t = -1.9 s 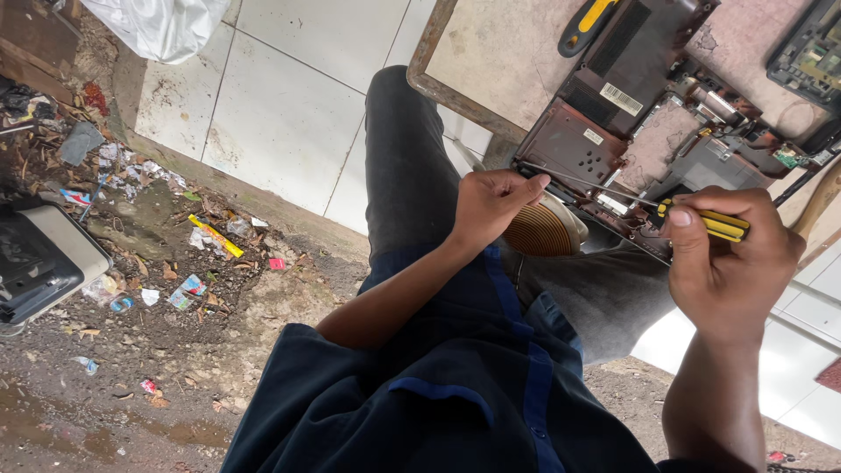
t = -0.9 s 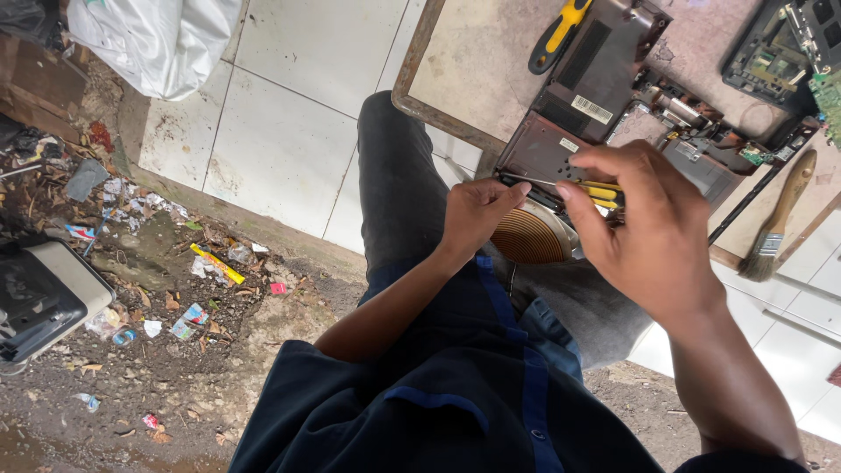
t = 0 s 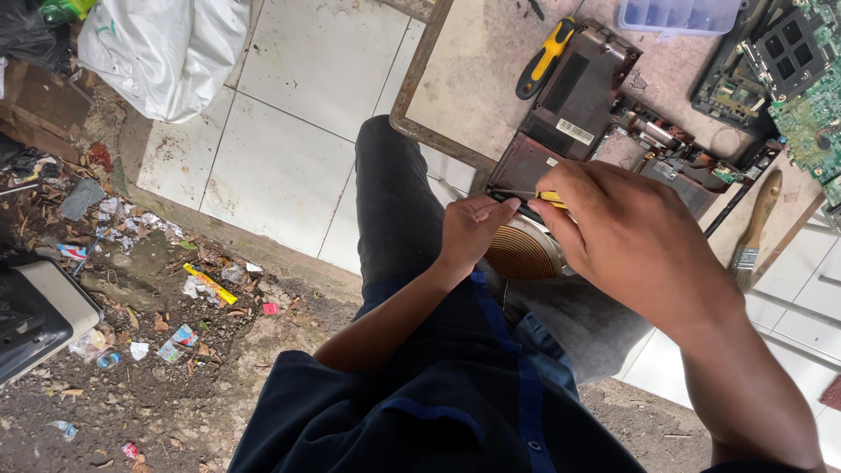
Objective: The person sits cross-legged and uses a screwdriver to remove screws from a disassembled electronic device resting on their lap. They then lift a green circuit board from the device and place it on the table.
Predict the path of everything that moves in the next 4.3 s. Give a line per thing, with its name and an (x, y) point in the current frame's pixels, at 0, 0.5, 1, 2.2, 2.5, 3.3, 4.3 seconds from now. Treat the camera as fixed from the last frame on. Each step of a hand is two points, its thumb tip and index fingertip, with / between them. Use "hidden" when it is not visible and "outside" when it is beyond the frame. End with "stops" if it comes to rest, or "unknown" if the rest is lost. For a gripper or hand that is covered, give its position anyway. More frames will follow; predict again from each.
small yellow-and-black screwdriver with long thin shaft: (543, 197) (542, 199) (532, 201) (531, 191) (516, 209) (488, 176) (474, 199)
left hand: (516, 204)/(517, 212) (516, 205)/(517, 213) (516, 204)/(515, 213) (512, 202)/(515, 192) (503, 209)/(495, 194) (492, 186)/(487, 153) (460, 180)/(473, 221)
right hand: (540, 203)/(555, 196) (526, 201)/(559, 197) (529, 215)/(531, 194) (513, 194)/(541, 157) (494, 210)/(536, 201) (630, 189)/(624, 177) (568, 181)/(590, 176)

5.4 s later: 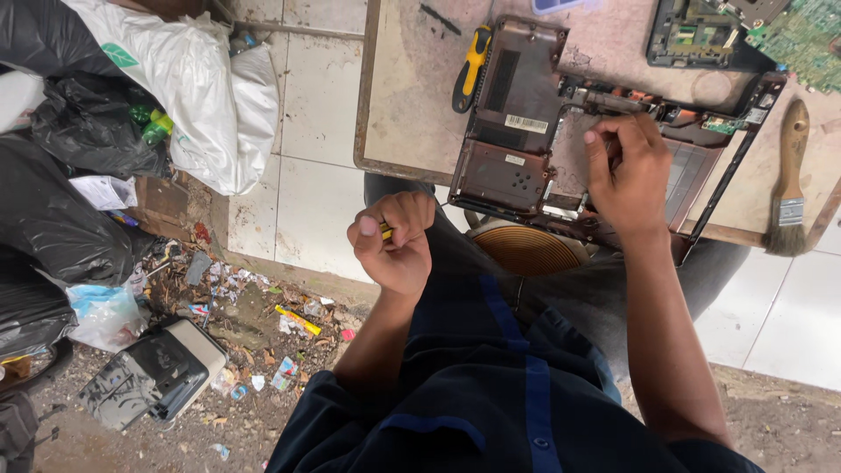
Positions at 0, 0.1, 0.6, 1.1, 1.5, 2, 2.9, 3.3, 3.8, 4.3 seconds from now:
small yellow-and-black screwdriver with long thin shaft: (389, 230) (389, 228) (400, 213) (413, 194) (427, 204) hidden hidden hidden hidden hidden
left hand: (368, 213)/(398, 246) (369, 210)/(398, 243) (421, 195)/(408, 226) (437, 185)/(444, 193) (438, 204)/(437, 181) (425, 202)/(463, 197) (383, 200)/(437, 222) (440, 186)/(445, 223) (446, 196)/(431, 208) (428, 202)/(419, 211)

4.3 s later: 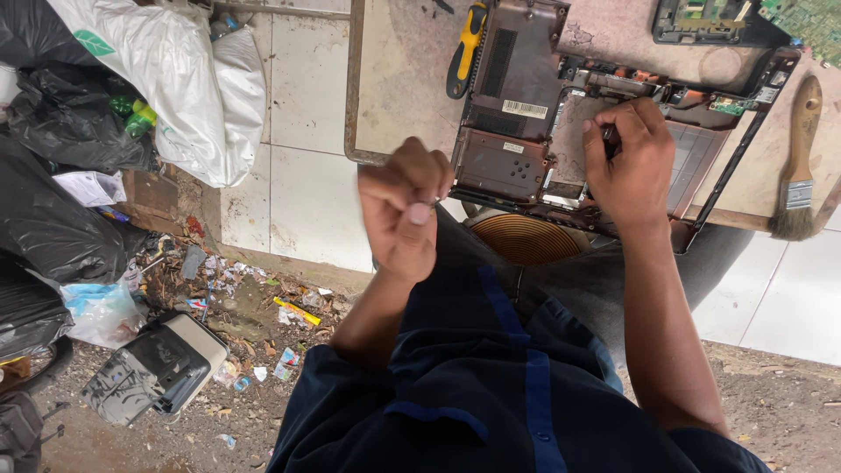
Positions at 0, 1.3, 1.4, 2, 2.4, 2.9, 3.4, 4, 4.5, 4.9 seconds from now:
small yellow-and-black screwdriver with long thin shaft: hidden hidden hidden hidden hidden hidden (466, 243) (431, 246) (403, 215) (405, 214)
left hand: (421, 203)/(413, 213) (399, 230)/(423, 242) (408, 229)/(428, 250) (460, 150)/(481, 153) (396, 200)/(441, 214) (463, 256)/(438, 264) (524, 263)/(517, 276) (407, 243)/(441, 261) (390, 183)/(404, 192) (362, 218)/(418, 232)

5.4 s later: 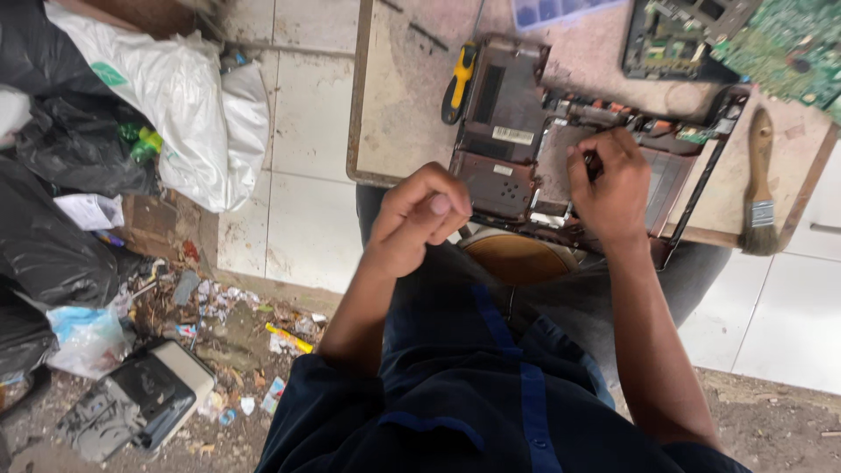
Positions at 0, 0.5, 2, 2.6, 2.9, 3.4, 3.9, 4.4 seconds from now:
small yellow-and-black screwdriver with long thin shaft: (407, 219) (409, 217) (422, 218) (427, 221) (429, 222) (434, 225) (440, 242) (447, 260)
left hand: (446, 199)/(472, 207) (397, 191)/(410, 192) (447, 230)/(428, 212) (445, 224)/(456, 221) (455, 222)/(469, 200) (447, 239)/(451, 216) (401, 223)/(425, 243) (477, 273)/(503, 283)

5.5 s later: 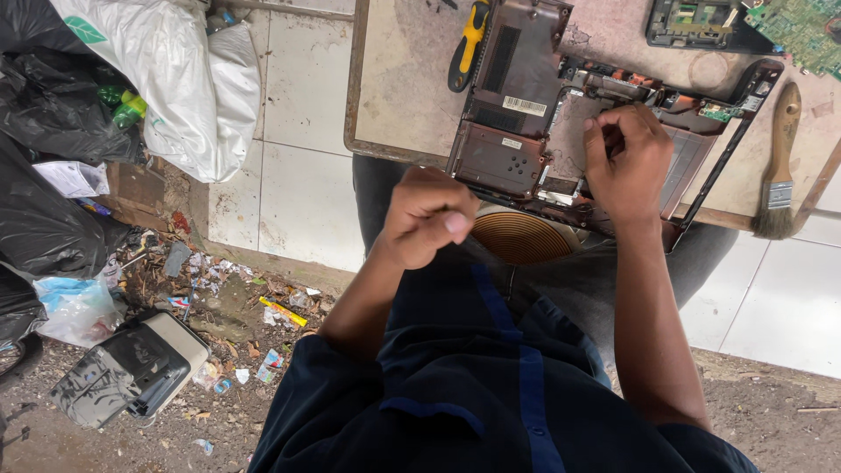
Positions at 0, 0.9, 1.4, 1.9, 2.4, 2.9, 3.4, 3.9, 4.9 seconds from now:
small yellow-and-black screwdriver with long thin shaft: hidden (464, 218) (488, 223) (560, 242) (571, 228) (552, 184) (554, 180) (555, 178) (551, 197)
small black plastic laptop component: hidden (619, 187) (622, 192) (626, 231) (622, 226) (610, 254) (612, 246) (621, 237) (628, 221)
left hand: (467, 220)/(460, 246) (508, 211)/(516, 196) (542, 219)/(544, 208) (591, 232)/(599, 219) (579, 226)/(583, 215) (593, 210)/(596, 203) (608, 205)/(587, 198) (603, 198)/(583, 205) (606, 243)/(624, 204)
right hand: (598, 116)/(599, 129) (675, 121)/(661, 139) (618, 198)/(627, 167) (652, 209)/(649, 217) (653, 214)/(643, 231) (628, 249)/(626, 258) (633, 240)/(627, 252) (646, 230)/(636, 245) (671, 212)/(675, 209)

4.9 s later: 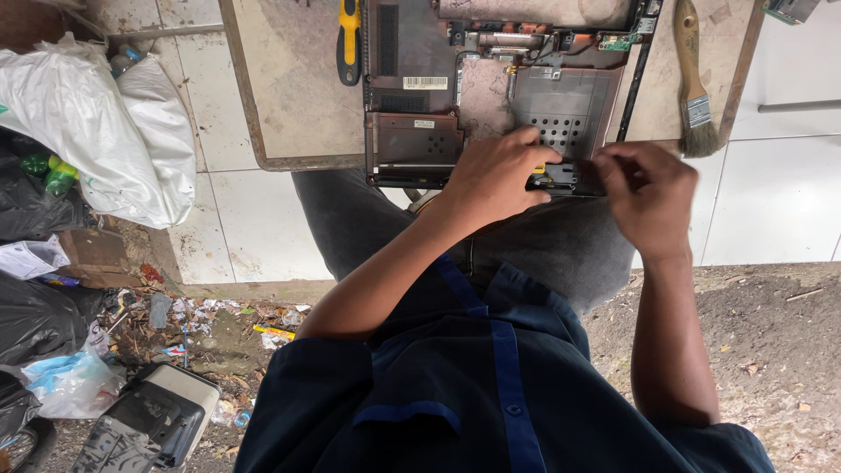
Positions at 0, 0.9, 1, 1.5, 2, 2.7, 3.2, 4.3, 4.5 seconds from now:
left hand: (547, 202)/(555, 159) (539, 196)/(562, 161) (546, 198)/(563, 164) (543, 183)/(560, 168) (559, 186)/(561, 165) (560, 178)/(563, 173) stops
right hand: (598, 157)/(601, 153) (622, 125)/(636, 114) stops

